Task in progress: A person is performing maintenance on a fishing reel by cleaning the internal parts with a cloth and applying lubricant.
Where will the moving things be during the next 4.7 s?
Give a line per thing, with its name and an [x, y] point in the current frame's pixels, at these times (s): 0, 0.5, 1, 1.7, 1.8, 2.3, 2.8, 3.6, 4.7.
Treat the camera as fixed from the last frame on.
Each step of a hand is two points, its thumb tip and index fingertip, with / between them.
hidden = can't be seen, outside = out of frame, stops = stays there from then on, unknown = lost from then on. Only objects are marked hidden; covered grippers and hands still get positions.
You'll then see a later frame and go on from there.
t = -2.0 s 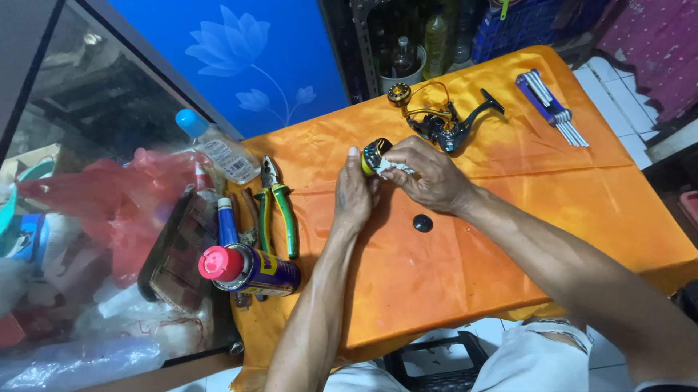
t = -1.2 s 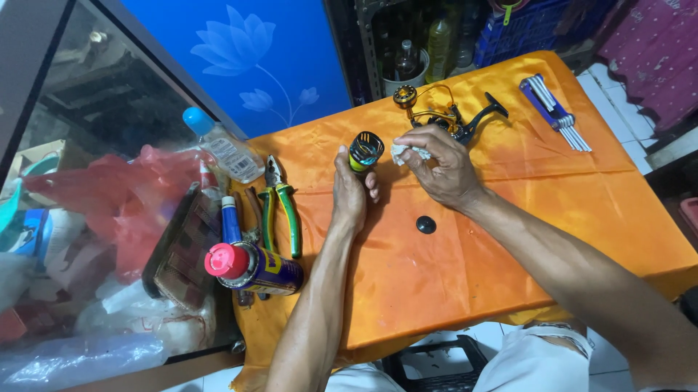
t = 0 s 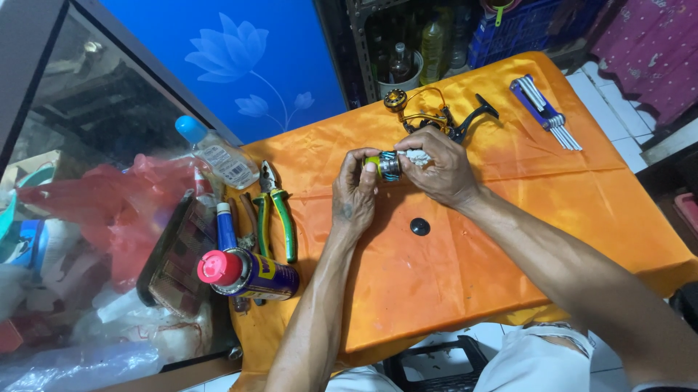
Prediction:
reel spool with yellow-green line: [384, 167] [390, 155] [393, 156] [391, 159] [390, 159] [386, 165] [388, 161] [387, 160] [355, 159]
small white cleaning cloth: [416, 157] [420, 149] [427, 148] [422, 151] [421, 151] [420, 159] [417, 156] [419, 152] [416, 145]
left hand: [370, 162]/[377, 153] [384, 167]/[374, 135] [388, 176]/[378, 137] [386, 172]/[374, 136] [385, 171]/[376, 137] [377, 170]/[373, 137] [386, 172]/[356, 130] [382, 168]/[375, 136] [342, 167]/[353, 138]
right hand: [397, 155]/[395, 145] [397, 150]/[393, 148] [411, 138]/[401, 132] [405, 143]/[394, 137] [406, 146]/[393, 139] [405, 152]/[392, 146] [397, 156]/[391, 152] [403, 146]/[391, 136] [408, 141]/[398, 129]

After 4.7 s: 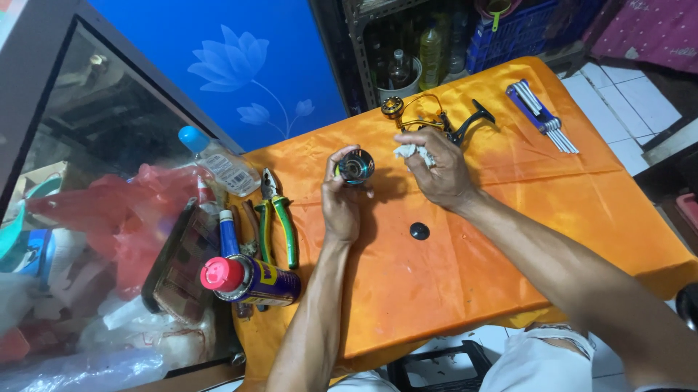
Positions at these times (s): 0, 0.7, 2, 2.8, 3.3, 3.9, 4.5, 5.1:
reel spool with yellow-green line: [354, 167] [343, 179] [355, 178] [353, 178] [343, 177] [336, 174] [362, 188] [369, 189]
small white cleaning cloth: [413, 152] [358, 200] [355, 207] [354, 203] [347, 201] [345, 202] [360, 209] [366, 214]
left hand: [341, 175]/[352, 146] [322, 183]/[359, 162] [332, 170]/[361, 159] [334, 181]/[355, 159] [321, 176]/[352, 150] [314, 177]/[348, 162] [344, 182]/[374, 159] [349, 170]/[381, 183]
right hand: [405, 149]/[396, 137] [372, 215]/[356, 207] [370, 232]/[357, 208] [362, 210]/[361, 173] [361, 215]/[355, 208] [364, 222]/[359, 217] [368, 209]/[366, 170] [373, 204]/[379, 172]

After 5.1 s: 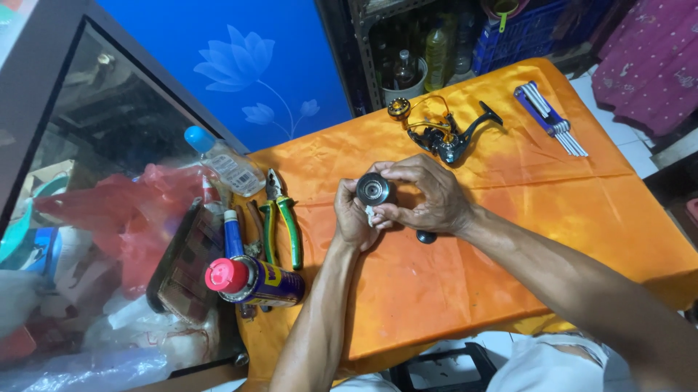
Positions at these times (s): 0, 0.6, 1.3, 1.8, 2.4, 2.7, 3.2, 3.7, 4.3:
reel spool with yellow-green line: [374, 189] [366, 182] [380, 185] [381, 189] [366, 191] [358, 179] [331, 159] [329, 156] [342, 172]
black and gold fishing reel body: [444, 139] [444, 139] [444, 139] [444, 139] [444, 139] [444, 139] [439, 134] [427, 132] [452, 115]
left hand: [354, 170]/[387, 184] [356, 186]/[354, 151] [360, 162]/[389, 180] [369, 176]/[403, 191] [355, 171]/[379, 165] [337, 161]/[349, 153] [311, 162]/[332, 154] [310, 163]/[332, 157] [315, 161]/[342, 149]
right hand: [379, 205]/[384, 172] [371, 201]/[375, 178] [382, 203]/[392, 161] [380, 206]/[387, 159] [373, 206]/[370, 167] [386, 197]/[383, 159] [418, 155]/[451, 116] [414, 162]/[426, 103] [430, 130]/[464, 73]

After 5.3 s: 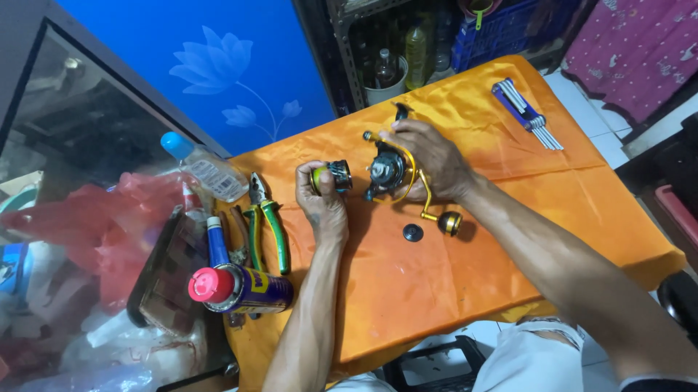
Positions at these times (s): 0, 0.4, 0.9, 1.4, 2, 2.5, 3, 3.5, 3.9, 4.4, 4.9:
reel spool with yellow-green line: [332, 177] [329, 173] [371, 193] [387, 211] stops
black and gold fishing reel body: [389, 171] [385, 179] [398, 166] [396, 173] [365, 193] [327, 182] [328, 184] [364, 185] [365, 183] [363, 186] [360, 182]
small white cleaning cloth: hidden hidden hidden [357, 196] hidden hidden hidden [392, 143] [386, 175] [380, 184] [375, 175]
left hand: [325, 167]/[321, 165] [303, 161]/[330, 163] [383, 175]/[382, 178] [373, 198]/[357, 149] [390, 195]/[374, 170] [350, 174]/[350, 166] [373, 187]/[375, 173] [388, 189]/[353, 157] [388, 188]/[361, 163] [387, 192]/[358, 166] [383, 186]/[352, 160]
right hand: [381, 198]/[382, 137] [380, 199]/[376, 150] [391, 190]/[407, 135] [393, 199]/[401, 140] [374, 198]/[367, 152] [359, 212]/[372, 191] [369, 193]/[369, 195] [393, 147]/[395, 136] [387, 177]/[388, 168] [383, 194]/[375, 182] [380, 182]/[373, 175]

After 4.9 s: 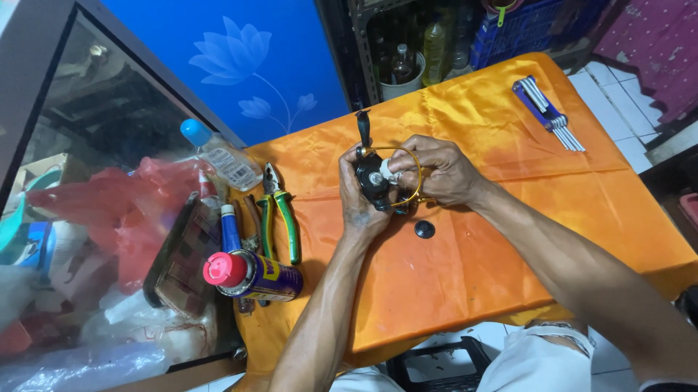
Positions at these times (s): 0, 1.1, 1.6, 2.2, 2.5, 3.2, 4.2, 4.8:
small white cleaning cloth: [389, 171] [401, 182] [404, 177] [392, 166] [391, 167] [387, 171] [384, 185] [394, 172]
left hand: [396, 183]/[367, 155] [398, 188]/[375, 159] [403, 190]/[379, 159] [406, 185]/[383, 153] [409, 186]/[382, 153] [404, 190]/[381, 159] [410, 198]/[388, 153] [408, 194]/[387, 155]
right hand: [394, 178]/[387, 171] [390, 187]/[390, 179] [396, 163]/[391, 154] [393, 172]/[386, 154] [392, 171]/[384, 160] [396, 182]/[391, 176] [397, 197]/[381, 197] [404, 180]/[400, 169]

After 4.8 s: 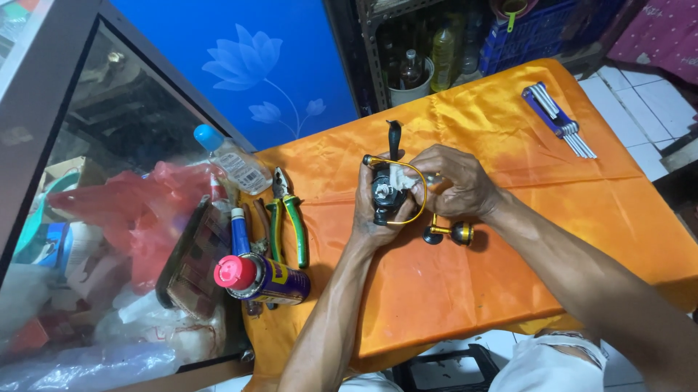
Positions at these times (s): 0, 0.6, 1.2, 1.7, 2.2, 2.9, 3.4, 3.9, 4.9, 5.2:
black and gold fishing reel body: [388, 188] [389, 190] [391, 192] [374, 185] [370, 182] [371, 180] [367, 177] [365, 178] stops
small white cleaning cloth: [401, 177] [391, 182] [394, 186] [433, 152] [454, 147] [420, 214] [416, 210] [407, 224] [395, 234] [404, 224]
left hand: [415, 199]/[395, 161] [415, 198]/[394, 165] [414, 205]/[395, 166] [401, 189]/[373, 155] [393, 185]/[362, 164] [391, 179]/[359, 166] [388, 175]/[355, 165] [376, 174]/[353, 164] [371, 175]/[349, 163] [376, 169]/[345, 163]
right hand: [411, 186]/[407, 174] [408, 191]/[394, 188] [411, 204]/[405, 196] [441, 154]/[431, 152] [438, 133]/[432, 123] [395, 216]/[378, 196] [396, 209]/[379, 187] [387, 224]/[366, 192] [376, 233]/[362, 184] [383, 220]/[370, 195]

